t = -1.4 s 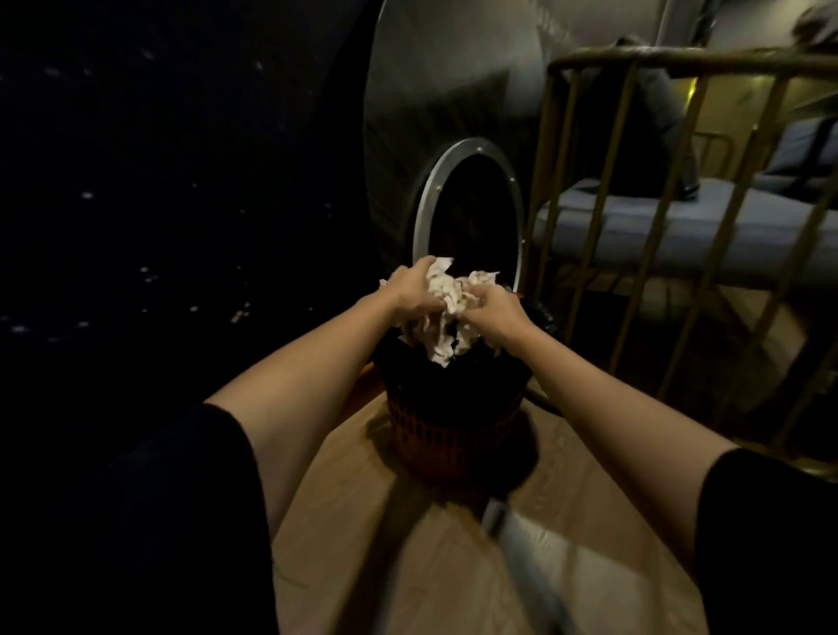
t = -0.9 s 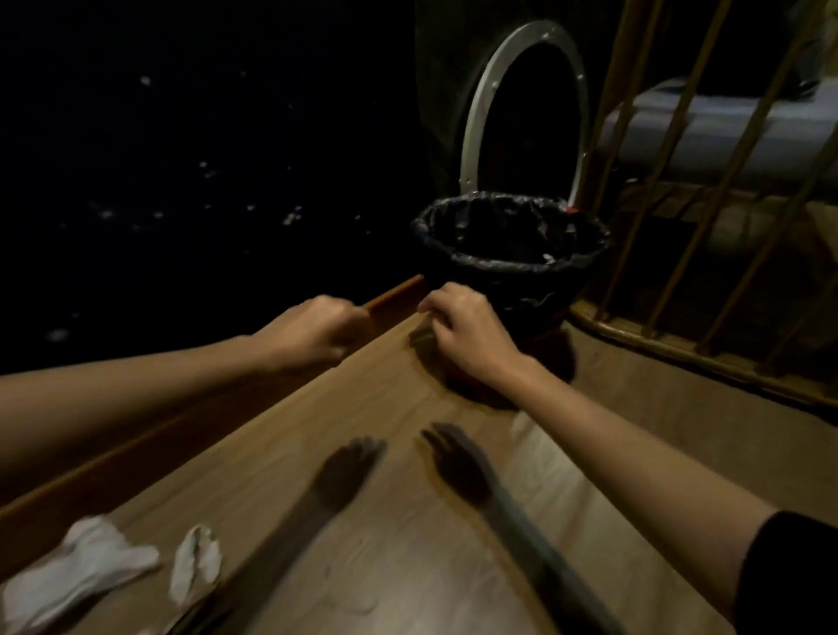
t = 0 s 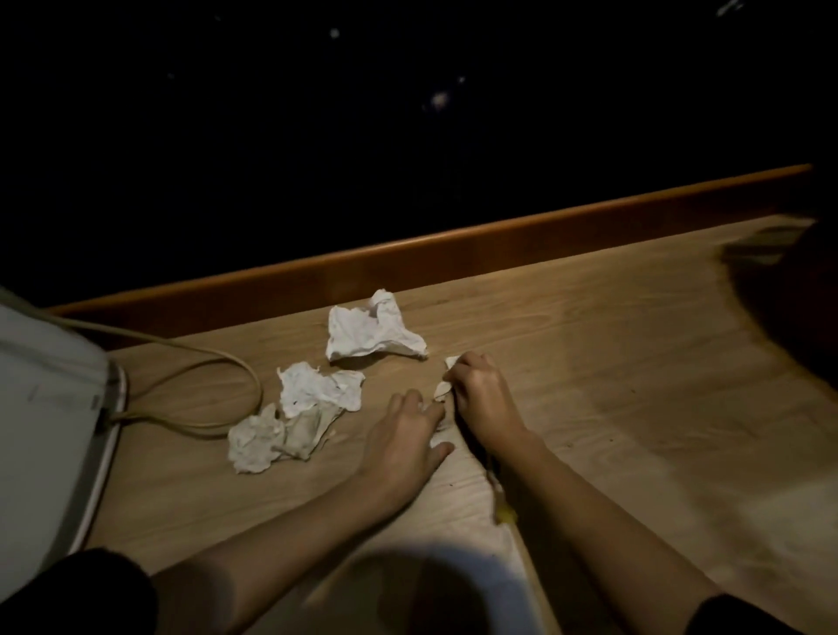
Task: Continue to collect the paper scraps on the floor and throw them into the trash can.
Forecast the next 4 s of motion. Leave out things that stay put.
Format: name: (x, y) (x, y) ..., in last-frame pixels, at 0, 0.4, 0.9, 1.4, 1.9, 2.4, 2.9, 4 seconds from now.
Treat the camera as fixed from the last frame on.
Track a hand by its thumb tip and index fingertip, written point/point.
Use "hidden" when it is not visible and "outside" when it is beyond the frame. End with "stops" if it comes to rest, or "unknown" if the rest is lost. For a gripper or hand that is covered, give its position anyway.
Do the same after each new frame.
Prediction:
large white tissue: (373, 331) (360, 328) (363, 352) (393, 372) (481, 440) (559, 392) (581, 439) outside
crumpled white and beige tissue wad: (296, 415) (292, 408) (325, 398) (338, 410) (395, 375) (498, 363) (543, 414) outside
left hand: (449, 437)/(443, 412) (320, 406)/(331, 375) (308, 414)/(327, 408) (336, 433)/(335, 427) (392, 394)/(398, 382) (485, 378)/(493, 373) (534, 428)/(536, 427) outside
right hand: (460, 385)/(448, 385) (393, 318)/(387, 313) (384, 369)/(373, 368) (418, 379)/(402, 372) (496, 468)/(484, 442) (591, 414)/(576, 401) (623, 474)/(610, 466) outside

